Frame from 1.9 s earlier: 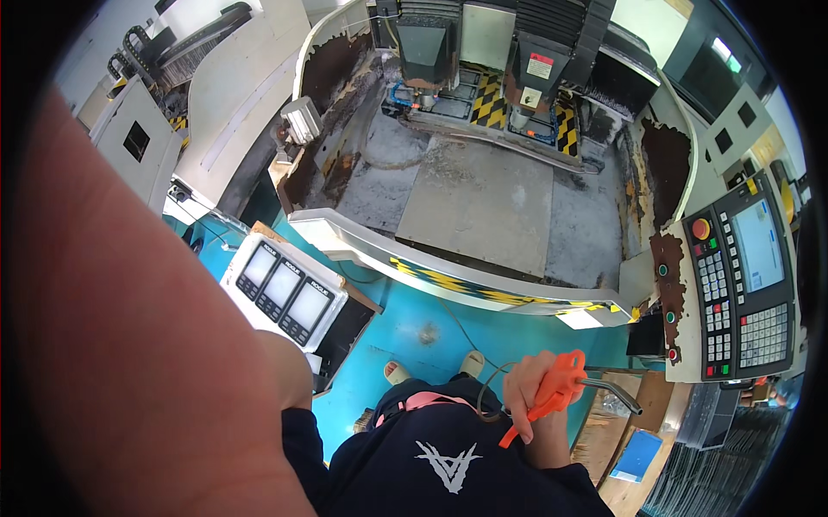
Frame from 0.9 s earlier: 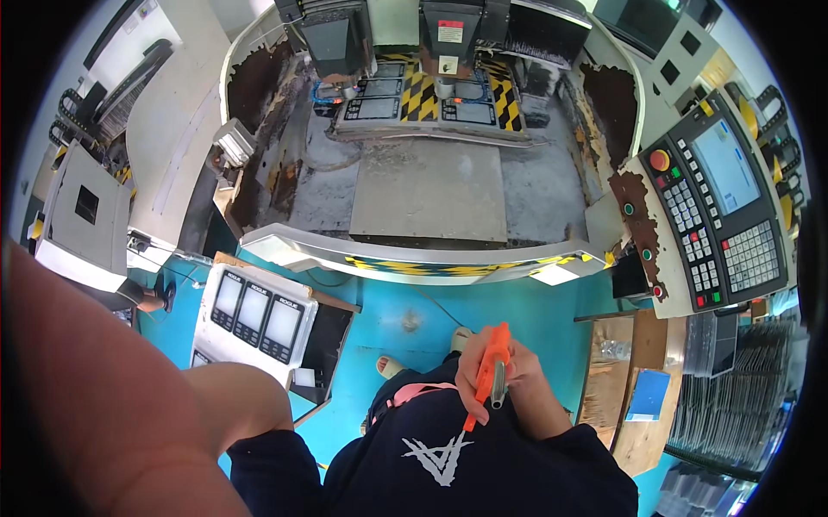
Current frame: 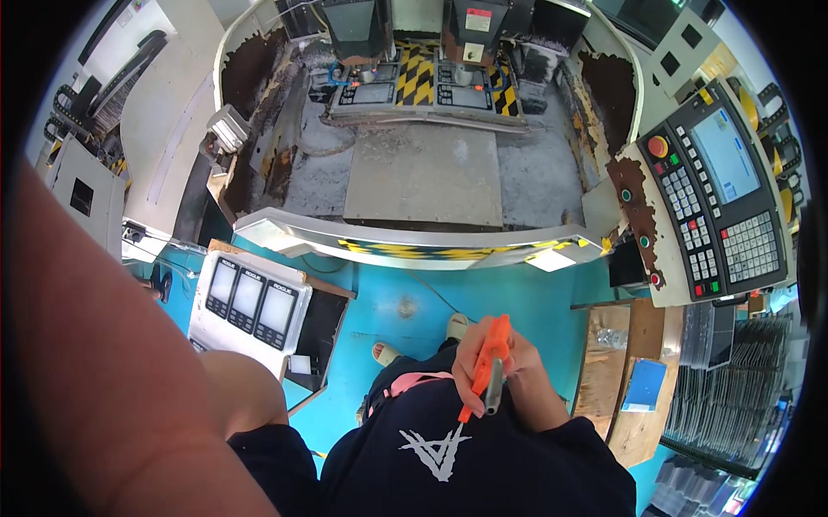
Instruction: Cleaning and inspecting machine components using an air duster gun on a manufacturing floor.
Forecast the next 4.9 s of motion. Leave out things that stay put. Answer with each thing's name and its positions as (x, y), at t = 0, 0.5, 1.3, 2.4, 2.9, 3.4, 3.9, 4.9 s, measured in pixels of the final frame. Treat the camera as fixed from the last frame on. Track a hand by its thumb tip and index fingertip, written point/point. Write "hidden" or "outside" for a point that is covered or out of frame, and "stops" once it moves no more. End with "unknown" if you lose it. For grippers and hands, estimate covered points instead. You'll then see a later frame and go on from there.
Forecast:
orange air duster gun: (494, 350) (482, 351) (523, 337) (510, 338) (494, 348) (493, 334) (498, 287) (476, 288)
right hand: (512, 360)/(479, 386) (499, 373)/(484, 387) (540, 350)/(519, 367) (530, 348)/(508, 365) (507, 359)/(495, 376) (517, 336)/(488, 360) (506, 295)/(484, 323) (468, 296)/(472, 331)

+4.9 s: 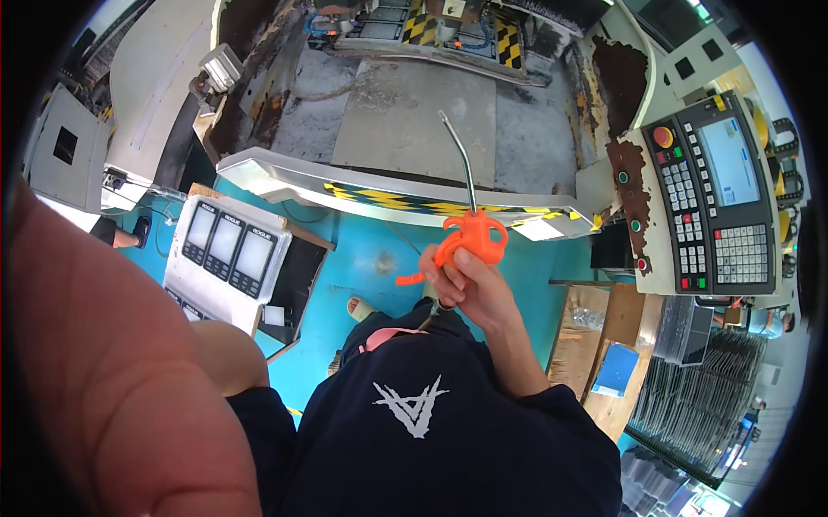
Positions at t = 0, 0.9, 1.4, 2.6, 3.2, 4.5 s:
orange air duster gun: (474, 240) (464, 252) (350, 292) (383, 278) (430, 54) (480, 95)
right hand: (465, 247)/(464, 286) (448, 285)/(434, 280) (366, 305)/(375, 296) (396, 294)/(398, 295) (434, 73)/(446, 77) (499, 111)/(522, 100)

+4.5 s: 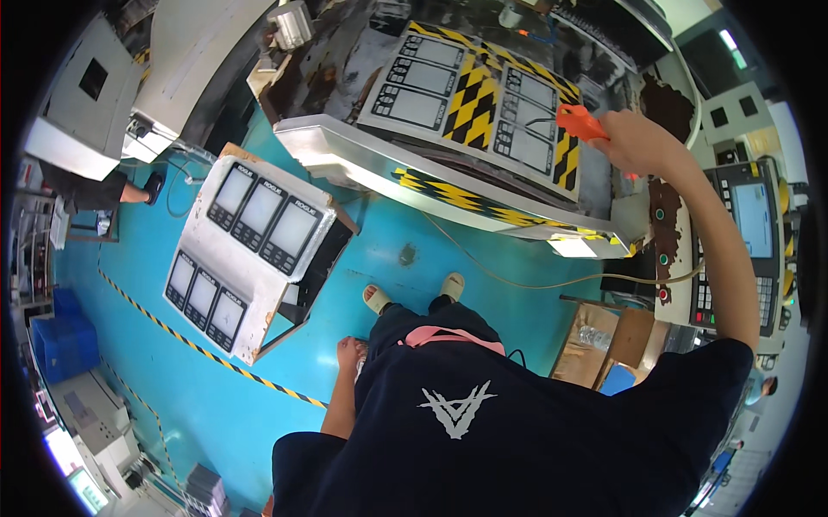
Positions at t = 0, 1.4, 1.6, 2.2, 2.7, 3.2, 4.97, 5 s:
orange air duster gun: (581, 124) (603, 174) (569, 175) (594, 151) (557, 163) (522, 128) (480, 131) (481, 129)
left hand: (351, 334)/(351, 333) (359, 324)/(361, 326) (362, 326)/(365, 330) (362, 318)/(365, 321) (359, 314)/(362, 317) (341, 332)/(346, 334) (381, 114)/(376, 118) (381, 114)/(375, 118)
right hand: (597, 144)/(613, 138) (615, 192)/(620, 192) (585, 193)/(590, 188) (602, 169)/(607, 170) (560, 182)/(570, 181) (525, 144)/(536, 150) (480, 139)/(491, 136) (481, 138)/(492, 136)

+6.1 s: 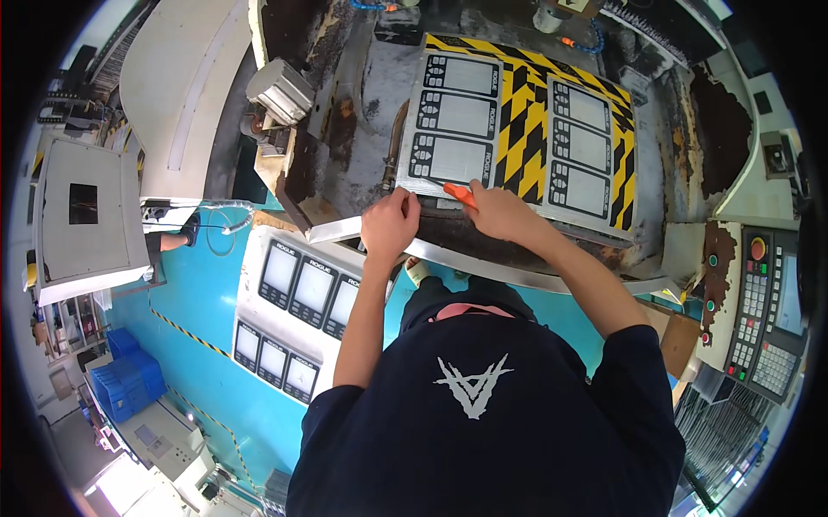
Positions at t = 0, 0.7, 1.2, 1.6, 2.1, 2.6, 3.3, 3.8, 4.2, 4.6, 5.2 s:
orange air duster gun: (461, 195) (495, 177) (527, 215) (531, 209) (489, 168) (468, 134) (519, 151) (497, 121) (497, 117) (481, 113) (479, 95)
right hand: (470, 209)/(479, 194) (496, 189)/(510, 181) (530, 229)/(544, 215) (535, 221)/(548, 209) (491, 183)/(507, 174) (470, 152)/(485, 146) (520, 169)/(534, 161) (492, 135)/(509, 134) (491, 132)/(508, 131) (475, 127)/(492, 124) (473, 109)/(491, 109)

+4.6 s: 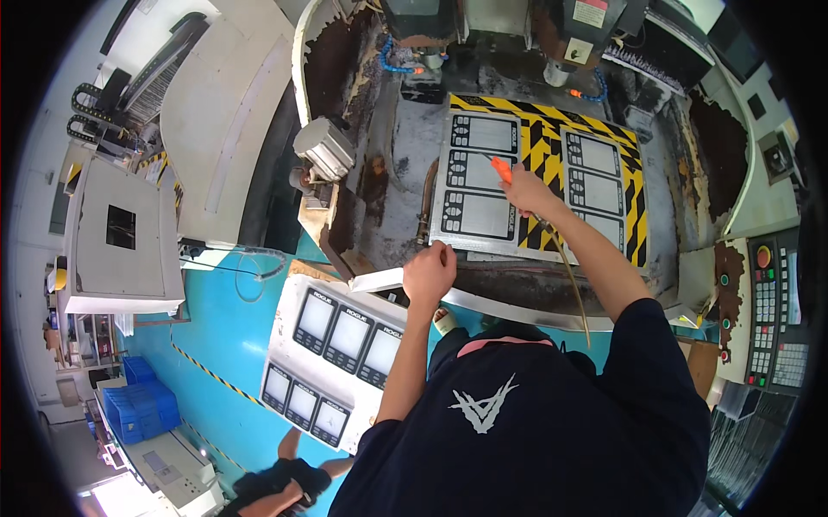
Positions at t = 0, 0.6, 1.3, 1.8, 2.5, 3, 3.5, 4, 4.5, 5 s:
orange air duster gun: (502, 169) (500, 152) (491, 141) (482, 134) (533, 146) (552, 165) (552, 178) (551, 170) (548, 182) (554, 201)
right hand: (498, 183)/(512, 179) (495, 166)/(511, 165) (488, 153)/(501, 155) (480, 145)/(495, 147) (529, 156)/(544, 158) (549, 176)/(562, 178) (551, 191)/(565, 189) (549, 182)/(562, 179) (547, 194)/(562, 194) (550, 213)/(565, 214)

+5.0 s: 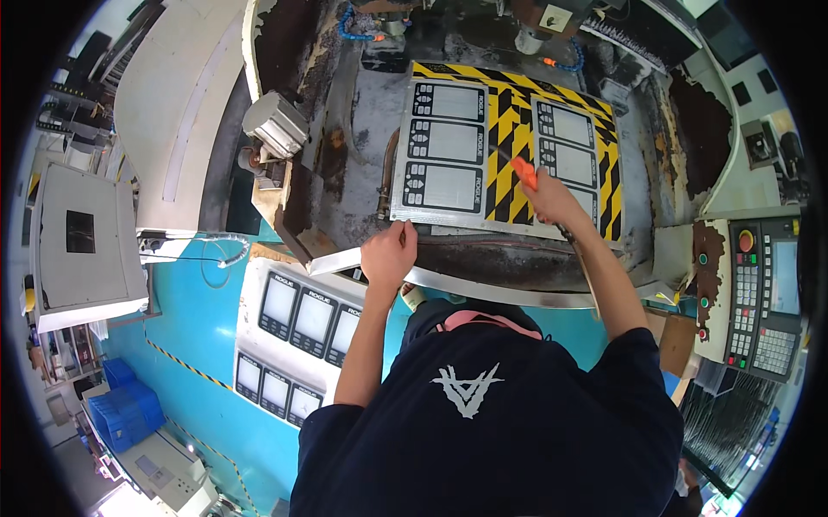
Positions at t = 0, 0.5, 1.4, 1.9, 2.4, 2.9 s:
orange air duster gun: (525, 173) (526, 226) (462, 182) (470, 220) (523, 206) (524, 219)
right hand: (521, 186)/(537, 187) (526, 239)/(540, 229) (462, 205)/(476, 193) (475, 226)/(491, 220) (517, 225)/(531, 222) (524, 229)/(539, 227)

